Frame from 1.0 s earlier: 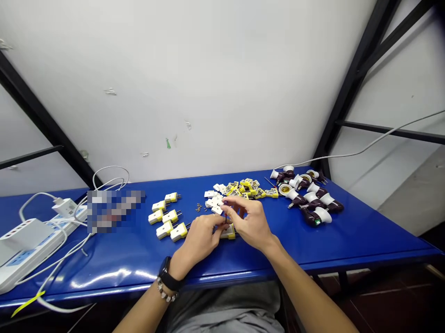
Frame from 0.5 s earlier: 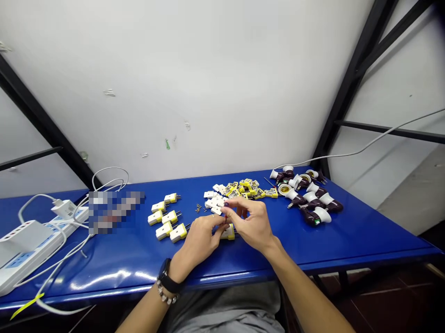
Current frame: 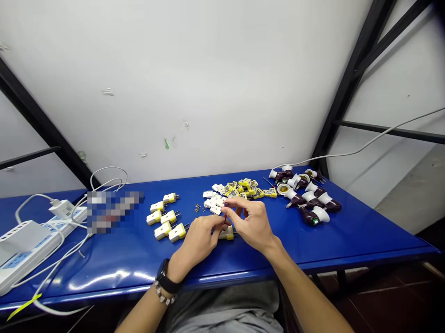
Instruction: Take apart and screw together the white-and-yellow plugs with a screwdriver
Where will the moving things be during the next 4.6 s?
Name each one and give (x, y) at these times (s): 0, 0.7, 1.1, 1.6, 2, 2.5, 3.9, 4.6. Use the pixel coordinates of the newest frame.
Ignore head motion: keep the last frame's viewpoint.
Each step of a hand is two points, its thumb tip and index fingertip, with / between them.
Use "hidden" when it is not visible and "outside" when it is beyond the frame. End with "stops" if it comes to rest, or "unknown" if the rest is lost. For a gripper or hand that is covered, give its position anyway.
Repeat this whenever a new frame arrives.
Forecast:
small screwdriver: (226, 211) (226, 210) (232, 213) (238, 216) (242, 218) stops
white-and-yellow plug: (225, 233) (226, 232) (201, 227) (163, 219) stops
yellow plug body with prongs: hidden hidden hidden (254, 192) (228, 222) (229, 222) (228, 225) (227, 225)
white plug cover: (216, 210) (216, 210) (216, 210) (216, 210) (218, 214) (220, 218) (226, 222) (225, 221)
left hand: (221, 224)/(228, 230) (225, 228)/(231, 227) (197, 231)/(198, 227) (172, 217)/(173, 207) (214, 218)/(224, 211) (214, 219)/(220, 214) (224, 226)/(228, 220) (228, 229)/(233, 226)
right hand: (223, 208)/(221, 205) (226, 204)/(225, 202) (253, 183)/(256, 178) (251, 189)/(257, 185) (235, 231)/(234, 220) (234, 231)/(232, 219) (228, 235)/(225, 221) (228, 235)/(226, 223)

